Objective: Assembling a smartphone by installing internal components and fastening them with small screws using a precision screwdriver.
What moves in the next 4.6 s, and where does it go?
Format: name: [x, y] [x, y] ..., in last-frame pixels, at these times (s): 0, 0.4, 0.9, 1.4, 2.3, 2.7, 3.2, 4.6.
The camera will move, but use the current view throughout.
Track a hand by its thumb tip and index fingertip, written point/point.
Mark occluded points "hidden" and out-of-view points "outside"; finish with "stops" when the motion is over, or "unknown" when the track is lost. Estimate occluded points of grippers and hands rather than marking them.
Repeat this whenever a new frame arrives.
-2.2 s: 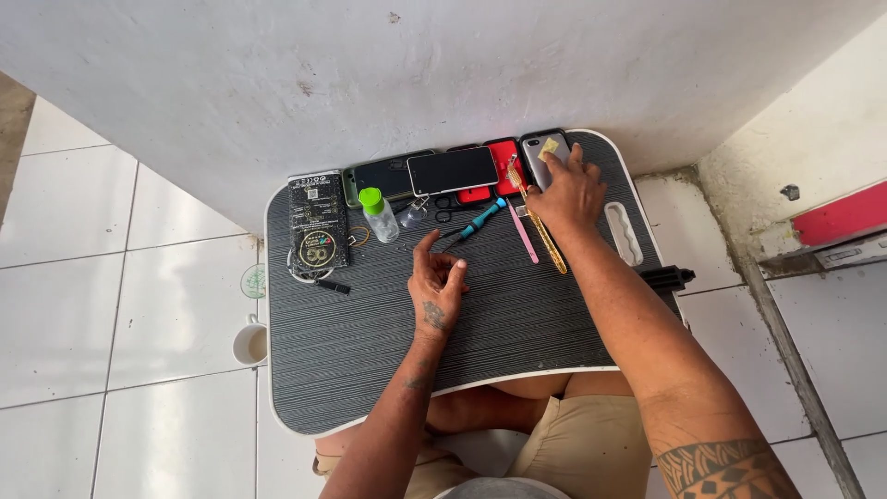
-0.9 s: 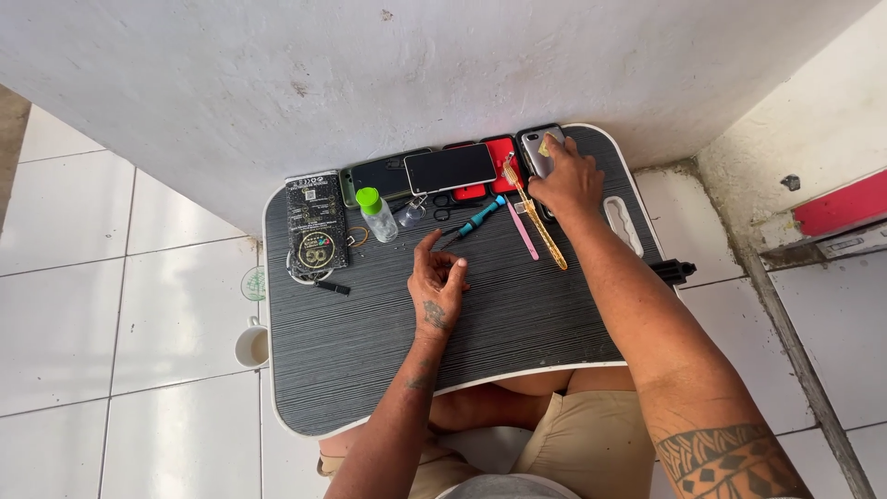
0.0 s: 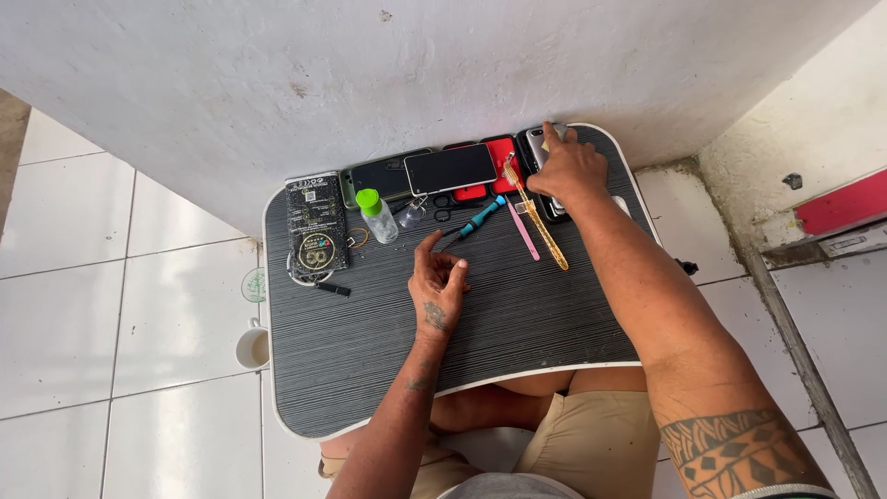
silver phone back cover with yellow tape: [547, 148] [551, 147] [490, 208] [468, 272] [463, 286] [469, 286] [470, 278] [519, 204]
open smartphone with exposed board and battery: hidden hidden hidden hidden hidden hidden [473, 303] [479, 285]
left hand: [461, 260]/[437, 232] [462, 261]/[439, 234] [450, 261]/[429, 234] [447, 268]/[413, 246] [432, 268]/[397, 244] [435, 267]/[392, 245] [423, 271]/[382, 248] [409, 268]/[384, 245]
right hand: [532, 182]/[548, 128] [542, 180]/[555, 124] [502, 258]/[482, 184] [493, 315]/[454, 257] [490, 316]/[446, 279] [500, 310]/[453, 286] [497, 302]/[447, 267] [508, 224]/[515, 197]

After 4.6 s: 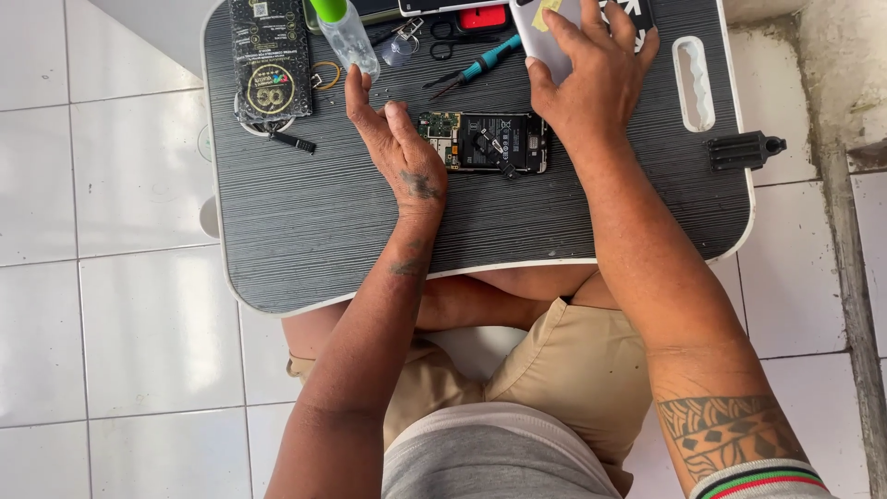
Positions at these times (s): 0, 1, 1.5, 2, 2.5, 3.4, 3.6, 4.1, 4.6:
open smartphone with exposed board and battery: [481, 143] [484, 141] [482, 140] [478, 137] [477, 137] [473, 127] [471, 121] stops
left hand: [385, 108]/[351, 72] [389, 107]/[355, 69] [387, 105]/[354, 66] [385, 106]/[350, 66] [386, 108]/[354, 66] [413, 95]/[397, 45] [418, 94]/[408, 43] [417, 91]/[412, 43] [416, 88]/[414, 40]
right hand: [531, 66]/[548, 19] [475, 150]/[489, 103] [467, 151]/[483, 104] [468, 157]/[477, 111] [468, 156]/[475, 110] [464, 164]/[454, 95] [465, 163]/[457, 99] [477, 156]/[453, 89] [475, 156]/[454, 82]

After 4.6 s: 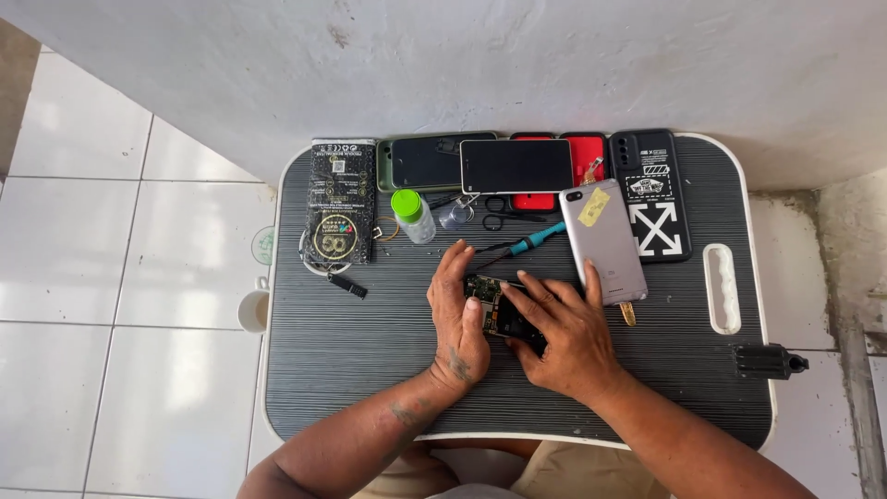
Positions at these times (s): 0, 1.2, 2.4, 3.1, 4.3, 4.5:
small black and metal phone component: hidden hidden [522, 342] [522, 342] [485, 336] [487, 335]
left hand: [468, 300]/[471, 251] [473, 298]/[478, 252] [486, 326]/[485, 284] [509, 334]/[490, 301] [478, 316]/[471, 319] [477, 315]/[472, 314]
right hand: [509, 337]/[500, 285] [511, 329]/[507, 277] [516, 334]/[518, 283] [556, 319]/[542, 281] [551, 317]/[549, 280] [550, 315]/[550, 282]

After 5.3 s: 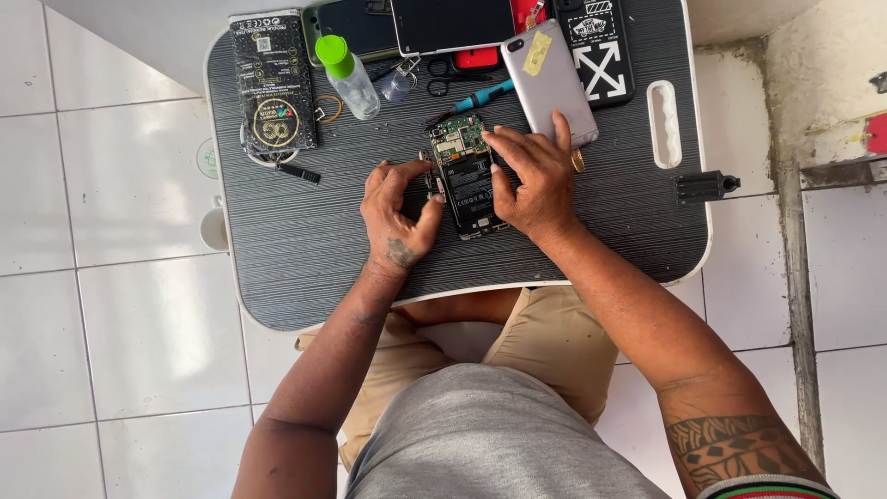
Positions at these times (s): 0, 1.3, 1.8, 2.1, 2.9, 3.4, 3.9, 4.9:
blue precision screwdriver: [475, 100] [475, 100] [475, 100] [475, 100] [475, 100] [475, 100] [475, 100] [457, 113]
left hand: [438, 198]/[430, 169] [443, 157]/[439, 152] [435, 158]/[428, 157] [432, 154]/[426, 148] [424, 130]/[419, 120] [423, 129]/[420, 119] [419, 126]/[416, 124] [392, 126]/[397, 133]
right hand: [497, 167]/[482, 136] [496, 165]/[484, 137] [495, 165]/[483, 141] [495, 165]/[483, 141] [496, 164]/[485, 140] [496, 164]/[488, 139] [493, 159]/[490, 134] [496, 156]/[504, 116]

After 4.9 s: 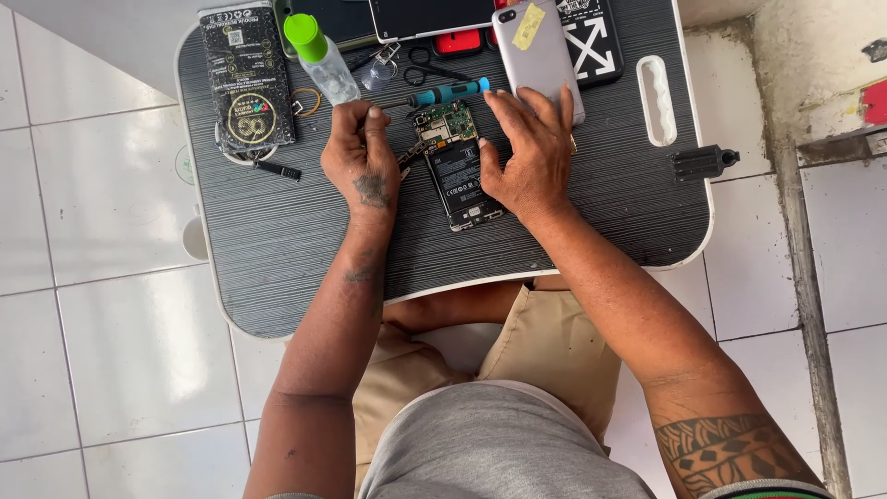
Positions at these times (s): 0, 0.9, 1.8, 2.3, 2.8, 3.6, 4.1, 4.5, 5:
blue precision screwdriver: [439, 94] [468, 128] [484, 79] [514, 53] [507, 50] [482, 61] [485, 63] [474, 46] [464, 74]
left hand: [371, 110]/[377, 118] [390, 105]/[395, 123] [414, 108]/[412, 121] [409, 115]/[409, 111] [429, 136]/[414, 108] [427, 128]/[422, 107] [431, 137]/[424, 105] [425, 135]/[421, 103] [425, 140]/[415, 92]
right hand: [483, 139]/[489, 95] [500, 137]/[494, 119] [514, 58]/[499, 52] [535, 16]/outside [509, 26]/[512, 14] [488, 29]/[491, 15] [490, 23]/[491, 10] [471, 47]/[462, 12] [458, 67]/[450, 41]

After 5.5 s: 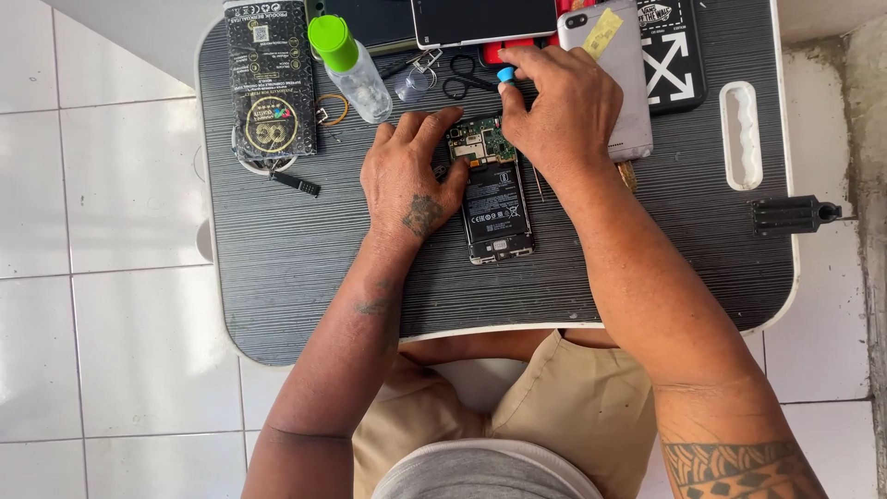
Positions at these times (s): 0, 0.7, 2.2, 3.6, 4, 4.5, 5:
blue precision screwdriver: [511, 94] [517, 95] [547, 89] [531, 140] [527, 122] [529, 118] [535, 106]
left hand: [461, 162]/[456, 110] [486, 182]/[464, 106] [505, 200]/[467, 94] [499, 191]/[474, 120] [497, 184]/[472, 119] [492, 177]/[465, 116] [490, 174]/[478, 128]
right hand: [505, 86]/[499, 58] [507, 89]/[502, 57] [504, 110]/[488, 33] [531, 97]/[523, 94] [505, 92]/[493, 75] [505, 96]/[489, 93] [517, 134]/[504, 130]

